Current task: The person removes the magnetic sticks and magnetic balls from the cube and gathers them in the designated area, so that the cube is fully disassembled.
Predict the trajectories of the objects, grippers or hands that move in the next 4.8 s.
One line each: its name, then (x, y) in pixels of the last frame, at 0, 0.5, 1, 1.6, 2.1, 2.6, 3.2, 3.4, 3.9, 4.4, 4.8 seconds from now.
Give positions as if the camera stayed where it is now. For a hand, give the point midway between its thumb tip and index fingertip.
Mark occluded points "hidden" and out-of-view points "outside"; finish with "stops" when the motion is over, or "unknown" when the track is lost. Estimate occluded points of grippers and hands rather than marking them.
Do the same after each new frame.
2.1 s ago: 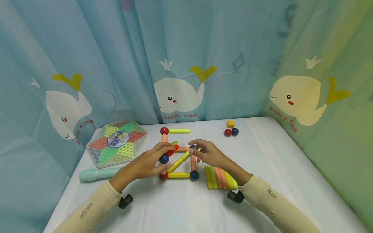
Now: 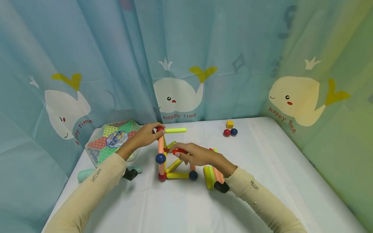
short red magnetic stick: (180, 151) (220, 150) (225, 152) (221, 154) stops
long lime-green magnetic stick: (175, 130) (175, 130) (175, 130) (175, 130) (175, 130) (172, 131) (174, 131) (180, 131) (215, 136) (253, 171) (250, 177)
right hand: (181, 155) (223, 151) (229, 155) (226, 157) (221, 140) (177, 130) (175, 134) (180, 133) (215, 132) (249, 166) (250, 172)

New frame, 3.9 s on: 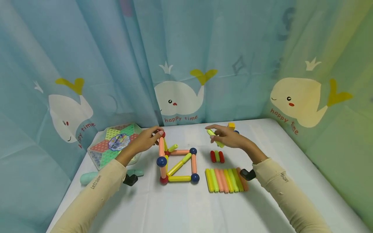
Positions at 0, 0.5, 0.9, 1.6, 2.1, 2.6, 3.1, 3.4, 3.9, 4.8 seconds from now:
long lime-green magnetic stick: (215, 138) (254, 172) (251, 178) (248, 178) stops
short lime-green magnetic stick: (173, 148) (173, 148) (173, 148) (173, 148) (173, 148) (173, 148) (172, 148) (172, 146) (173, 143) (224, 146)
right hand: (216, 134) (251, 168) (252, 174) (252, 172) (231, 150) (181, 145) (177, 151) (176, 151) (178, 145) (227, 148)

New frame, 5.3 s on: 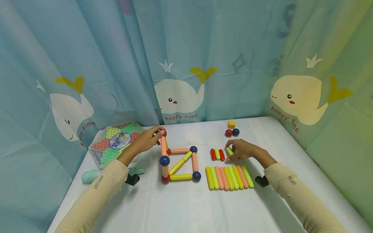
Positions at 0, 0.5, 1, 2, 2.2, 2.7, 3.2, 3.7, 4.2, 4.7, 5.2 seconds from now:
magnetic stick-and-ball cube frame: (178, 162) (178, 163) (178, 162) (178, 162) (178, 162) (178, 162) (175, 163) (175, 164) (172, 167) (170, 167) (167, 168)
blue magnetic ball: (164, 161) (164, 161) (164, 161) (164, 161) (164, 161) (164, 161) (163, 161) (168, 161) (176, 163) (176, 161) (179, 155)
long pink magnetic stick: (166, 172) (166, 172) (166, 172) (166, 172) (166, 172) (166, 172) (166, 172) (167, 173) (174, 176) (175, 176) (181, 170)
long pink magnetic stick: (164, 146) (164, 146) (164, 146) (164, 146) (164, 146) (164, 146) (164, 146) (162, 148) (162, 154) (161, 156) (162, 159)
left hand: (173, 133) (173, 133) (173, 132) (173, 132) (173, 132) (173, 131) (172, 131) (166, 133) (161, 144) (159, 153) (159, 164)
right hand: (233, 155) (230, 157) (228, 155) (230, 150) (225, 149) (193, 156) (169, 164) (174, 164) (182, 165) (181, 165) (184, 159)

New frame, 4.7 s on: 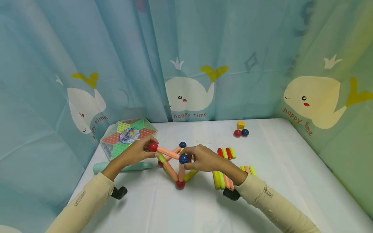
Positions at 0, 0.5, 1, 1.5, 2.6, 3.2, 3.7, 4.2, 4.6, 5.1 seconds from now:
blue magnetic ball: (184, 159) (187, 153) (192, 154) (194, 157) (210, 145) (257, 134) (255, 133) stops
long pink magnetic stick: (182, 173) (188, 168) (192, 168) stops
long pink magnetic stick: (168, 153) (170, 155) (175, 157) (176, 158) stops
left hand: (166, 150) (167, 160) (175, 162) (179, 163) stops
right hand: (188, 163) (191, 157) (195, 159) (195, 161) (211, 146) (259, 135) stops

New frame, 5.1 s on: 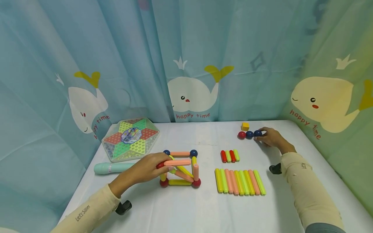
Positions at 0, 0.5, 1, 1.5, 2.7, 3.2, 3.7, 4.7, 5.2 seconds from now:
long pink magnetic stick: (196, 172) (196, 172) (196, 172) (196, 172) (229, 166) (269, 176) (268, 180) (263, 183) (263, 183)
right hand: (264, 136) (266, 136) (251, 144) (205, 176) (233, 167) (273, 176) (272, 180) (269, 168) (223, 166)

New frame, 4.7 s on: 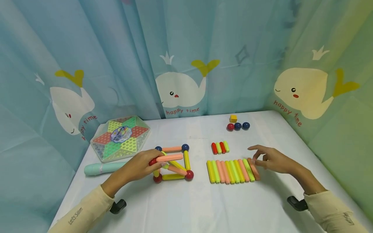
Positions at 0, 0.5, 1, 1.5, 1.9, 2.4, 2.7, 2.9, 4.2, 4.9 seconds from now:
long pink magnetic stick: (170, 158) (169, 157) (166, 158) (164, 159) (164, 158) (182, 156) (214, 154) (231, 153) (257, 167) (257, 172)
left hand: (172, 162) (170, 161) (164, 160) stops
right hand: (256, 157) (214, 157) (177, 157) (167, 162) (166, 161) (188, 159) (220, 158) (236, 155) (260, 158) (265, 161)

